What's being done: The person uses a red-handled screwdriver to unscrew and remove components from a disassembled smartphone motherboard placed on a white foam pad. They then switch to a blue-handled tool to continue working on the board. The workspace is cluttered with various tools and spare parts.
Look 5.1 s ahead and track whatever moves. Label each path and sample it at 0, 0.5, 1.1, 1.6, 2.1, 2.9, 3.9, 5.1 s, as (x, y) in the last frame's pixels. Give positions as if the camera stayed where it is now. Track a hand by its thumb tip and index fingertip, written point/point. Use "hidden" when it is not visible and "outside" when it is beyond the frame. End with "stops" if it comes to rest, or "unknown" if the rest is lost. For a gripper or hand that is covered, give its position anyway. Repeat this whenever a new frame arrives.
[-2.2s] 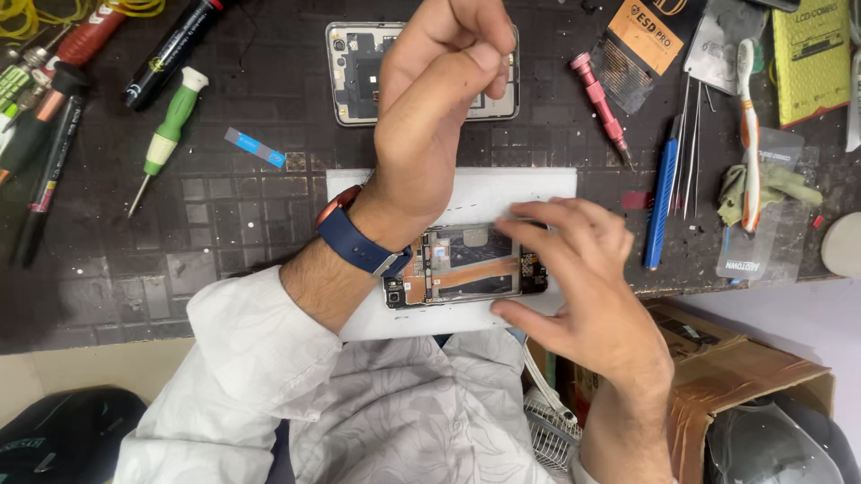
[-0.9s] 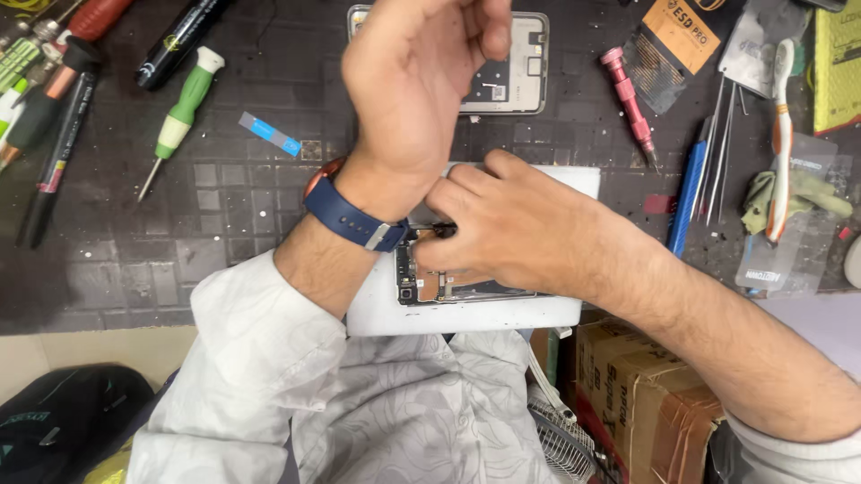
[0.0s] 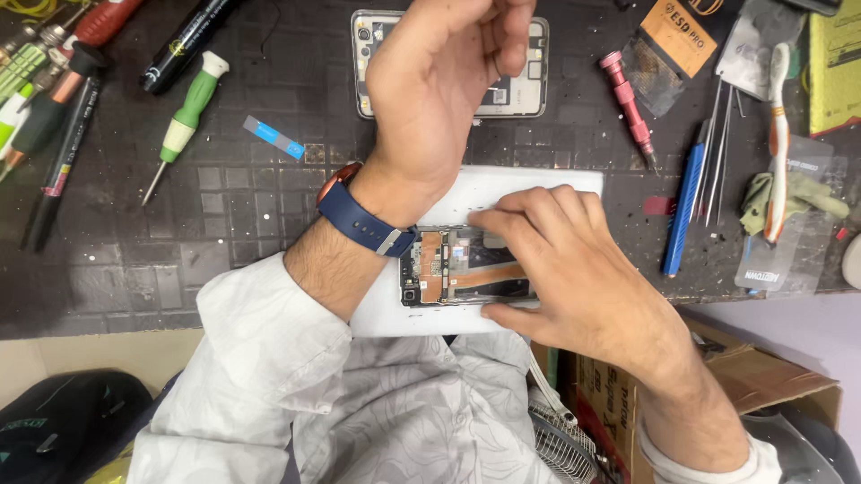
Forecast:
disassembled smartphone body: (478, 265) (569, 242) (580, 176) (570, 170) (565, 144) (465, 235) (468, 251) (469, 239)
blue-handled blade tool: (683, 208) (683, 208) (683, 208) (683, 208) (683, 208) (683, 208) (683, 208) (740, 333)
left hand: outside/(510, 24) outside/(523, 21) (616, 148)/(656, 142) (602, 143)/(652, 129) (580, 132)/(654, 93) (473, 273)/(424, 202) (493, 406)/(438, 301) (507, 311)/(486, 223)
right hand: (490, 318)/(480, 217) (525, 295)/(607, 203) (585, 268)/(657, 213) (548, 291)/(586, 255) (569, 285)/(618, 267) (543, 281)/(580, 240) (565, 277)/(595, 243) (810, 351)/(777, 320)

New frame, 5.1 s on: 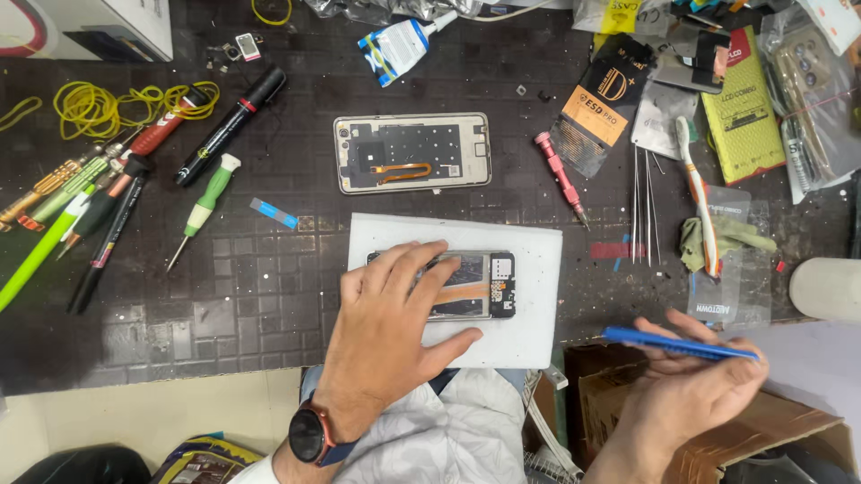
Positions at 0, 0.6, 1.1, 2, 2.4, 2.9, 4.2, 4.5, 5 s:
blue-handled blade tool: (679, 346) (612, 338) (599, 347) (527, 394) (599, 329) (591, 345) (589, 322) (550, 395) (531, 406)
right hand: (752, 361)/(724, 339) (601, 337)/(645, 314) (590, 343)/(637, 344) (525, 414)/(548, 425) (584, 334)/(634, 322) (572, 339)/(630, 341) (577, 324)/(632, 311) (538, 394)/(580, 412) (507, 409)/(544, 435)

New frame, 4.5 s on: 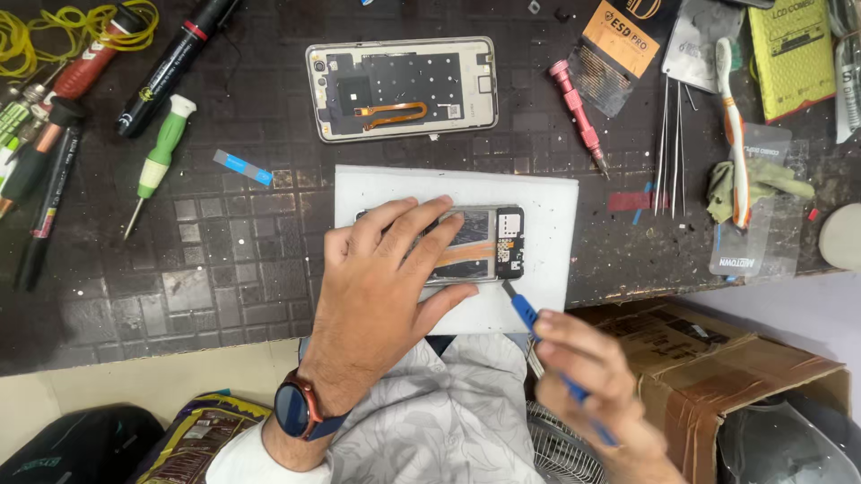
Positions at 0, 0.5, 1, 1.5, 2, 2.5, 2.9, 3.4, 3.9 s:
blue-handled blade tool: (560, 368) (536, 379) (586, 309) (631, 309) (658, 274) (650, 188) (640, 181) (628, 172) (545, 122)
right hand: (543, 359)/(590, 383) (509, 374)/(549, 406) (576, 305)/(603, 298) (603, 308)/(646, 298) (632, 270)/(665, 261) (605, 189)/(648, 178) (596, 186)/(633, 173) (588, 182)/(623, 160) (537, 131)/(527, 115)

